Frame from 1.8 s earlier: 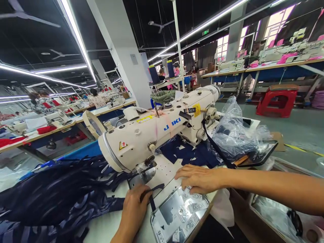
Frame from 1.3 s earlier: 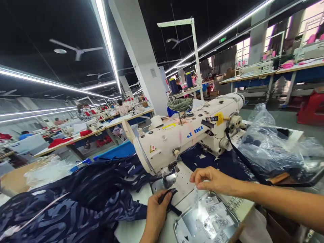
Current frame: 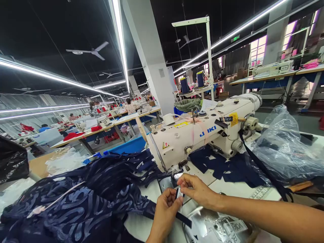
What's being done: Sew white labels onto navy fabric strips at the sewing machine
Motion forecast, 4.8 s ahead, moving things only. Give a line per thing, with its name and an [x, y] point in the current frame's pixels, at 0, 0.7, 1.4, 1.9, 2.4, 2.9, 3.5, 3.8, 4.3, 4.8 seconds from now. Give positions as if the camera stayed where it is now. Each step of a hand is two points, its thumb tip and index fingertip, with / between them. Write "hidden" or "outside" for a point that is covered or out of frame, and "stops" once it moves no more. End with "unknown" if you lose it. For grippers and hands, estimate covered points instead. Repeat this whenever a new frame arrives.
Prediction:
navy lace garment with strap: [170, 206] [170, 207] [170, 203] [171, 187] [170, 191] [170, 189] [170, 192] [168, 199] stops
small navy fabric tab: hidden hidden hidden hidden hidden hidden [189, 174] [176, 181] stops
left hand: [184, 200]/[180, 199] [176, 189]/[175, 201] [177, 197]/[176, 204] [174, 185]/[178, 191] [173, 188]/[177, 194] [172, 190]/[176, 196] [175, 190]/[177, 198] [177, 195]/[177, 201] [174, 193]/[176, 194] [174, 194]/[177, 192]
right hand: [181, 191]/[179, 187] [179, 188]/[178, 185] [189, 188]/[185, 183] [205, 167]/[202, 170] [203, 166]/[201, 169] [218, 168]/[219, 168] [191, 169]/[187, 173] [182, 180]/[178, 178] [182, 182]/[182, 185] [180, 183]/[181, 187]

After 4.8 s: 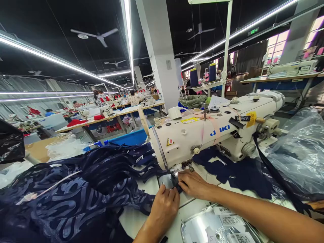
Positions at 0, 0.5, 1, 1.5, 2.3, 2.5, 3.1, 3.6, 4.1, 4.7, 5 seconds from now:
navy lace garment with strap: [166, 196] [164, 198] [164, 196] [163, 195] [161, 193] [161, 191] [160, 183] [163, 182] [161, 183] [161, 179] [158, 176]
left hand: [173, 194]/[176, 191] [174, 193]/[175, 194] [174, 203]/[178, 203] [174, 194]/[183, 194] [175, 186]/[181, 187] [176, 187]/[182, 186] [157, 187]/[168, 181] [166, 198]/[177, 186] [167, 199]/[177, 187] [166, 194]/[175, 182] [164, 189]/[172, 179]
right hand: [181, 182]/[181, 186] [181, 186]/[178, 189] [186, 192]/[179, 190] [188, 182]/[177, 182] [186, 179]/[174, 178] [185, 178]/[174, 177] [183, 189]/[177, 186] [184, 185]/[177, 188] [185, 186]/[178, 187] [181, 188]/[176, 183] [182, 186]/[175, 179]

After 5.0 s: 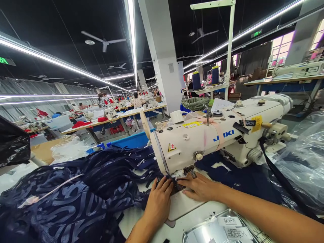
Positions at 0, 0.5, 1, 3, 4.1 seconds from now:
left hand: [166, 195]/[174, 185] [167, 187]/[170, 182] [167, 186]/[170, 182] outside unknown
right hand: [184, 192]/[178, 184] [192, 195]/[187, 188] [192, 191]/[189, 192] [197, 184]/[187, 190] [197, 184]/[186, 187]

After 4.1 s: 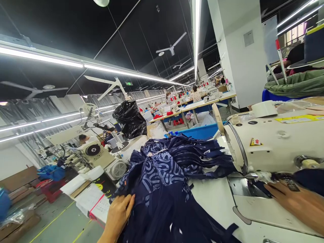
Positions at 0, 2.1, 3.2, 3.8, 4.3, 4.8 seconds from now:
navy lace garment with strap: hidden [259, 223] [263, 194] [242, 194] [238, 196] [241, 199]
white printed label: hidden hidden hidden outside [235, 203] [248, 191]
left hand: [133, 196]/[131, 205] [250, 217]/[243, 215] [265, 191]/[269, 198] [257, 194]/[247, 199] [258, 202]/[247, 202] [255, 196]/[245, 203]
right hand: [291, 194]/[266, 189] [206, 159]/[206, 158] outside outside [245, 199]/[241, 194] [260, 195]/[249, 188]

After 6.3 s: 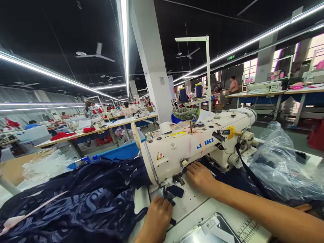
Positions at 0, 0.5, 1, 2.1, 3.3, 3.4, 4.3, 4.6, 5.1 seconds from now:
navy lace garment with strap: [163, 205] [159, 216] [158, 219] [162, 214] [159, 196] stops
small navy fabric tab: [185, 170] [180, 205] [167, 196] [171, 200] [166, 195] stops
left hand: [168, 202]/[168, 212] [165, 217]/[165, 225] [161, 220]/[165, 218] [167, 219]/[168, 220] [168, 206]/[174, 210] [168, 206]/[173, 210] [164, 204]/[170, 205] [158, 211]/[167, 203] [163, 217]/[170, 204]
right hand: [188, 176]/[188, 180] [182, 214]/[182, 212] [172, 203]/[172, 209] [177, 217]/[171, 219] [180, 196]/[171, 198] [180, 196]/[169, 197] [177, 198]/[172, 197] [176, 211]/[169, 203] [177, 201]/[170, 204]

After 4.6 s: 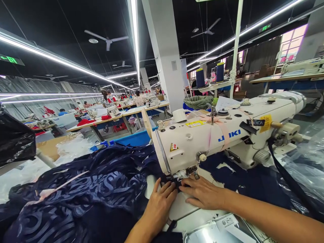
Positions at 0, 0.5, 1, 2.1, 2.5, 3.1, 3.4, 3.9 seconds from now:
navy lace garment with strap: [168, 182] [169, 183] [165, 181] [166, 181] [163, 179] [160, 175] stops
left hand: [169, 198]/[178, 191] [173, 204]/[181, 193] [166, 193]/[175, 188] [162, 198]/[177, 187] [170, 191]/[170, 187] [168, 186]/[173, 180] [169, 186]/[172, 182] [169, 183]/[172, 181]
right hand: [188, 201]/[179, 191] [188, 192]/[181, 193] [189, 193]/[182, 195] [187, 196]/[179, 187] [184, 185]/[180, 177] [195, 189]/[192, 192] [194, 191]/[192, 195] [191, 192]/[188, 195]

